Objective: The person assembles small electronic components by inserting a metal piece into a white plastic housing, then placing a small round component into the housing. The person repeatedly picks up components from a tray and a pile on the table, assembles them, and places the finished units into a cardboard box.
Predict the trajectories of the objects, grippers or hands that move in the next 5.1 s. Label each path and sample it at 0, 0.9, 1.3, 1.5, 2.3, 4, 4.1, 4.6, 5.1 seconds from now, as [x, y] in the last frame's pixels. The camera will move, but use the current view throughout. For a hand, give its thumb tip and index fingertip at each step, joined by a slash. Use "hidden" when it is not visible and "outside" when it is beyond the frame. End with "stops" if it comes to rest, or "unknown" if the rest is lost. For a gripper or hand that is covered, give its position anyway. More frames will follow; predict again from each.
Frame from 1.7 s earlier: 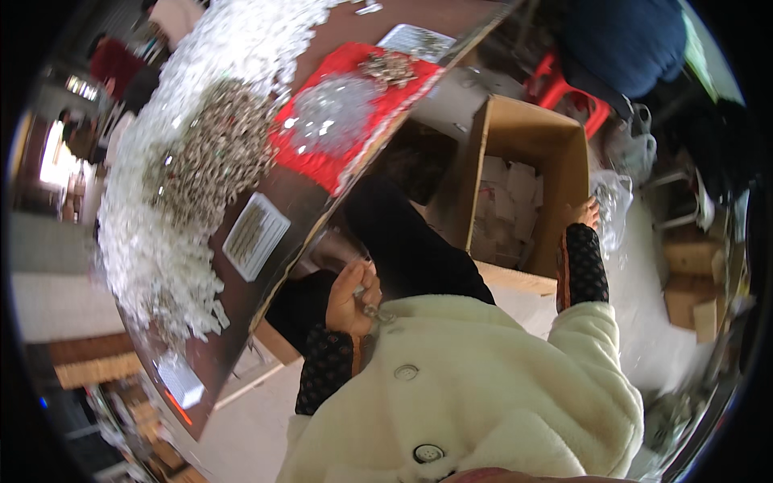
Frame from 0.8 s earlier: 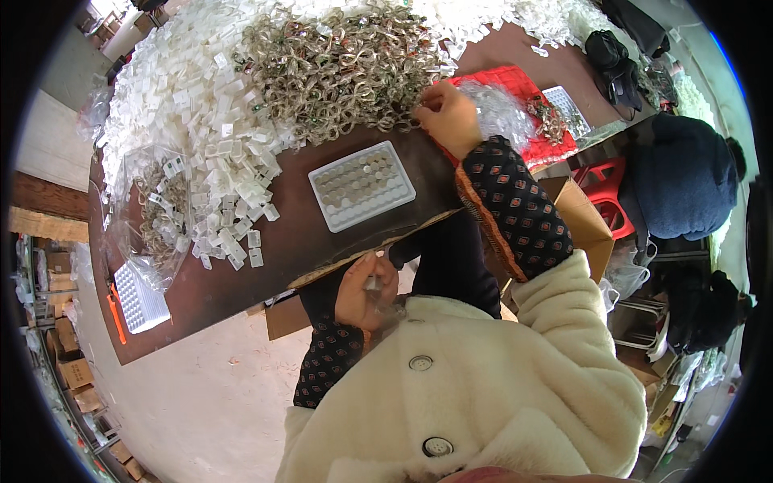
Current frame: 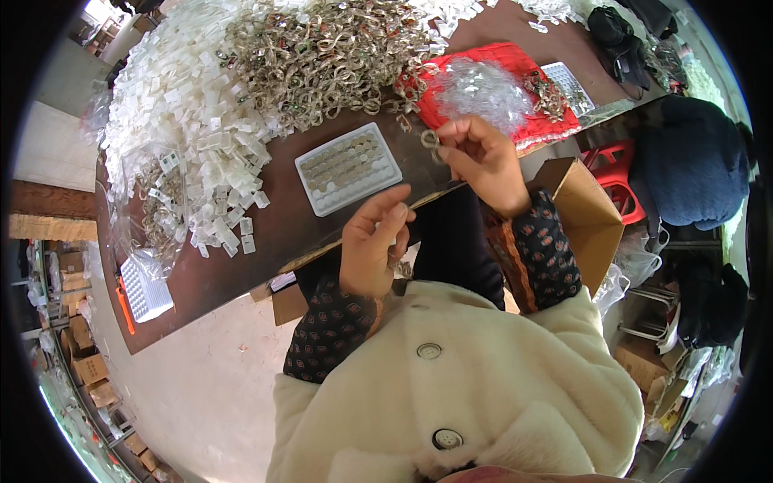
white hinged plastic housing: hidden hidden [250, 224] [292, 233] [355, 250] [344, 233] [345, 232] stops
white hinged plastic housing: hidden hidden hidden [275, 271] [338, 283] hidden hidden hidden hidden
coiled LED wire with green circuit board: [432, 142] [372, 239] [374, 242] [369, 241] [382, 247] [369, 277] [368, 277] [362, 274] [365, 266]
left hand: [400, 210]/[405, 193] [340, 246]/[335, 239] [258, 241]/[247, 240] [288, 256]/[282, 251] [369, 268]/[355, 244] [349, 263]/[341, 245] [350, 260]/[343, 242] [353, 255]/[351, 229] [355, 251]/[340, 221]
right hand: [443, 152]/[441, 140] [399, 238]/[388, 233] [385, 246]/[380, 237] [381, 244]/[371, 234] [393, 254]/[387, 241] [385, 264]/[366, 247] [383, 263]/[364, 246] [380, 255]/[364, 243] [378, 257]/[363, 244]

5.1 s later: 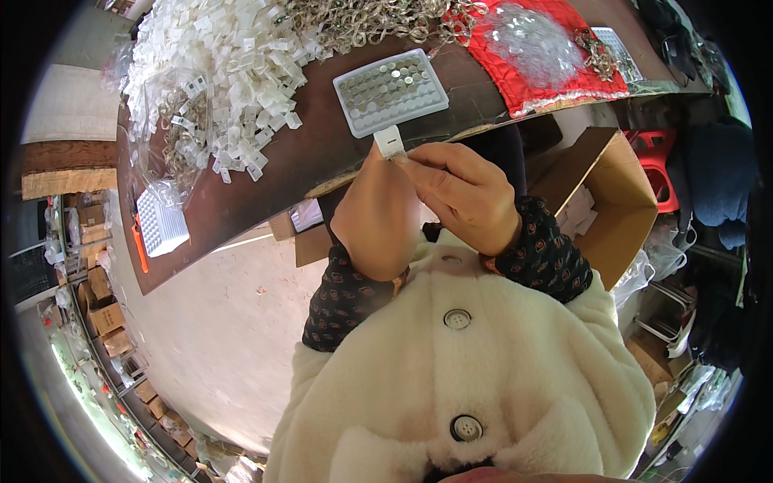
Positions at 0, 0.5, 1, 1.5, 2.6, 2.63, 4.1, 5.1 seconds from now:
white hinged plastic housing: [391, 146] [392, 147] [386, 158] [382, 154] [377, 155] [377, 155] [381, 149] [355, 162]
white hinged plastic housing: hidden hidden hidden hidden hidden hidden [384, 195] [366, 198]
coiled LED wire with green circuit board: [404, 188] [409, 178] [414, 207] [414, 214] [406, 211] [406, 211] [427, 171] hidden
coiled silver LED wire: hidden hidden hidden hidden hidden hidden [408, 222] [388, 222]
left hand: [394, 171]/[381, 136] [400, 177]/[391, 150] [396, 180]/[375, 166] [383, 179]/[373, 167] [382, 176]/[366, 166] [382, 177]/[367, 166] [378, 164]/[380, 157] [353, 179]/[359, 158]
right hand: [419, 181]/[406, 161] [432, 181]/[414, 156] [422, 188]/[412, 154] [419, 175]/[424, 142] [415, 188]/[415, 143] [414, 186]/[416, 141] [447, 165]/[442, 140] [401, 77]/[392, 68]

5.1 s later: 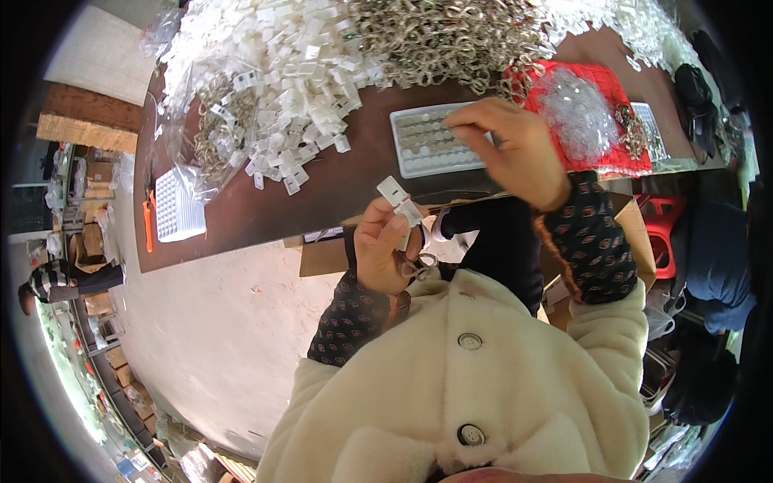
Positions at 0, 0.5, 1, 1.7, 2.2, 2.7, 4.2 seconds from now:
white hinged plastic housing: [400, 202] [335, 216] [372, 204] [396, 196] [421, 192] [416, 220] [415, 214]
white hinged plastic housing: [403, 239] [346, 250] [377, 239] [397, 234] [413, 234] [396, 244] hidden
coiled LED wire with green circuit board: hidden hidden hidden [528, 70] [471, 213] [457, 232] [438, 244]
coiled silver LED wire: [420, 266] [371, 272] [400, 265] [417, 263] [436, 262] [429, 278] hidden
left hand: [395, 219]/[403, 198] [331, 229]/[339, 220] [365, 218]/[375, 208] [388, 209]/[398, 198] [425, 210]/[428, 185] [419, 240]/[415, 216] [424, 231]/[410, 224]
right hand: [462, 132]/[457, 121] [465, 119]/[459, 110] [500, 110]/[495, 103] [540, 65]/[531, 51] [480, 203]/[476, 192] [471, 237]/[469, 225] [450, 244]/[444, 221]

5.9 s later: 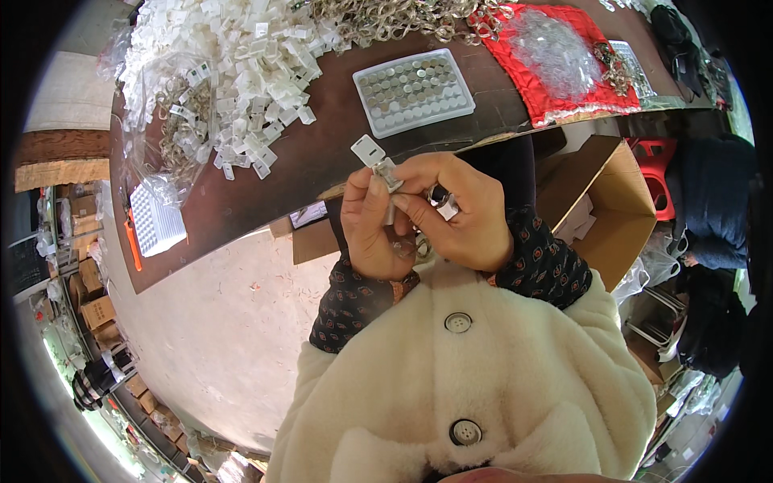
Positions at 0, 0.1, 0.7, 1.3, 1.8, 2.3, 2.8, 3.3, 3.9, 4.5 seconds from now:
white hinged plastic housing: [377, 163] [376, 163] [368, 159] [373, 150] [378, 147] [384, 150] [370, 149] [370, 149] [394, 167] [398, 181]
white hinged plastic housing: [389, 214] [389, 214] [378, 200] [377, 194] hidden hidden hidden hidden [387, 213] [392, 215]
coiled LED wire with green circuit board: [435, 197] [434, 197] [413, 176] [410, 171] [400, 174] [406, 185] [402, 175] [400, 188] [423, 207] [432, 225]
coiled silver LED wire: [417, 245] [416, 245] [396, 225] [394, 213] [393, 204] [395, 217] [389, 215] [391, 218] [407, 246] [411, 250]
left hand: [364, 176]/[378, 174] [367, 178]/[378, 173] [361, 177]/[365, 167] [365, 171]/[366, 160] [377, 172]/[369, 157] [379, 181]/[373, 163] [365, 170]/[364, 156] [367, 173]/[364, 159] [382, 188]/[387, 173] [377, 181]/[391, 168]
right hand: [408, 199]/[402, 176] [407, 199]/[400, 178] [428, 108]/[417, 94] [422, 104]/[414, 97] [406, 162]/[391, 149] [403, 161]/[386, 152] [405, 111]/[391, 98] [393, 156]/[385, 149] [408, 162]/[396, 146] [415, 192]/[402, 183]

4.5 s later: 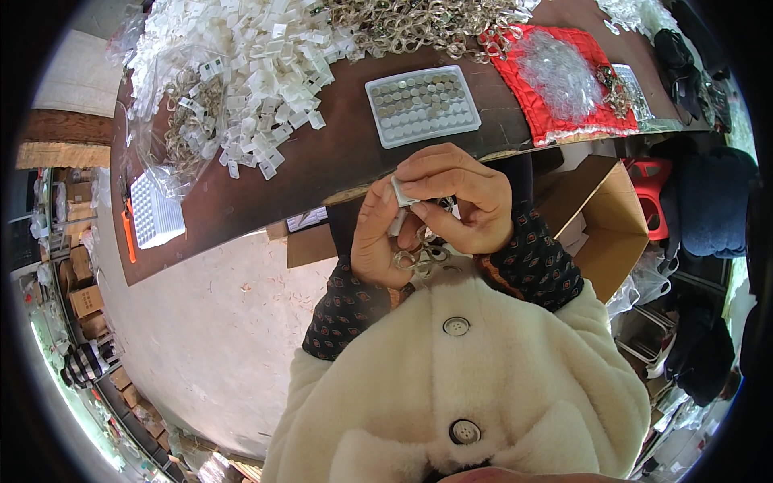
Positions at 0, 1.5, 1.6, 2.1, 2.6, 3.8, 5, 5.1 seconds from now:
white hinged plastic housing: [405, 191] [451, 180] [453, 180] [443, 194] [425, 200] [398, 176] hidden hidden
white hinged plastic housing: [396, 223] [436, 206] [437, 207] hidden hidden [369, 178] [414, 181] [415, 179]
coiled LED wire with green circuit board: [435, 235] [460, 210] [462, 215] [452, 218] [437, 226] hidden hidden hidden
coiled silver LED wire: [413, 258] [449, 242] [450, 243] [441, 245] [418, 256] hidden hidden hidden
left hand: [384, 189]/[398, 177] [432, 179]/[444, 174] [434, 182]/[443, 170] [431, 191]/[433, 177] [403, 189]/[407, 178] [372, 180]/[368, 165] [403, 192]/[405, 179] [405, 192]/[408, 178]
right hand: [421, 202]/[411, 193] [527, 119]/[517, 107] [503, 157]/[487, 141] [464, 197]/[455, 178] [449, 194]/[445, 183] [412, 192]/[409, 161] [556, 37]/[545, 33] [551, 43]/[539, 38]

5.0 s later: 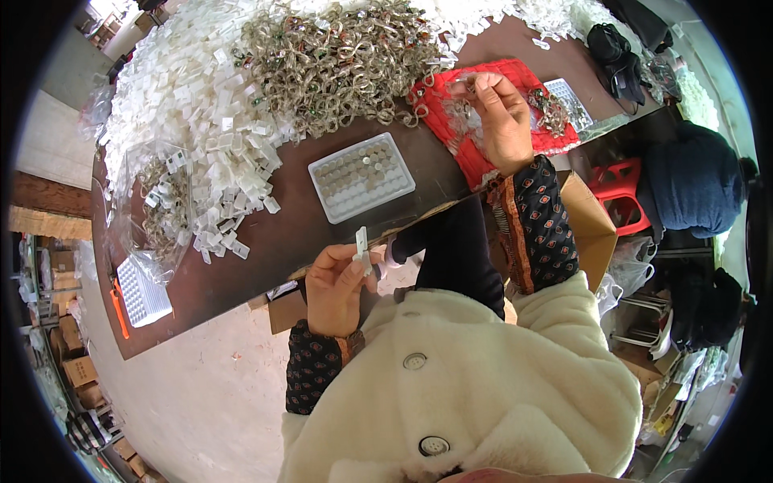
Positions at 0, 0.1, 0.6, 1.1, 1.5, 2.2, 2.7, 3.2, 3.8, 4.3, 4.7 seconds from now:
white hinged plastic housing: [362, 250] [363, 248] [372, 249] [343, 241] [344, 256] [325, 254] [335, 261] [331, 250] [323, 236] [328, 231] [330, 230]
coiled LED wire with green circuit board: [463, 92] [458, 95] [455, 107] [396, 245] [404, 265] [379, 259] [393, 265] [377, 267] [366, 261] stops
coiled silver LED wire: [460, 124] [464, 130] [435, 159] [435, 159] [435, 159] [435, 159] [435, 159] [435, 159] [435, 159] hidden hidden
left hand: [354, 262]/[355, 249] [355, 261]/[357, 248] [361, 263]/[365, 249] [345, 263]/[340, 240] [359, 273]/[340, 259] [336, 275]/[316, 266] [353, 278]/[326, 273] [335, 272]/[323, 255] [325, 256]/[320, 241] [326, 251]/[322, 235] [326, 249]/[323, 234]
right hand: [475, 82]/[465, 81] [472, 89]/[460, 87] [464, 98]/[456, 99] [385, 249]/[373, 231] [378, 261]/[372, 252] [370, 273]/[370, 258] [371, 272]/[386, 254] [362, 279]/[366, 263] [379, 214]/[365, 197] [387, 182]/[377, 170] [397, 181]/[389, 167]

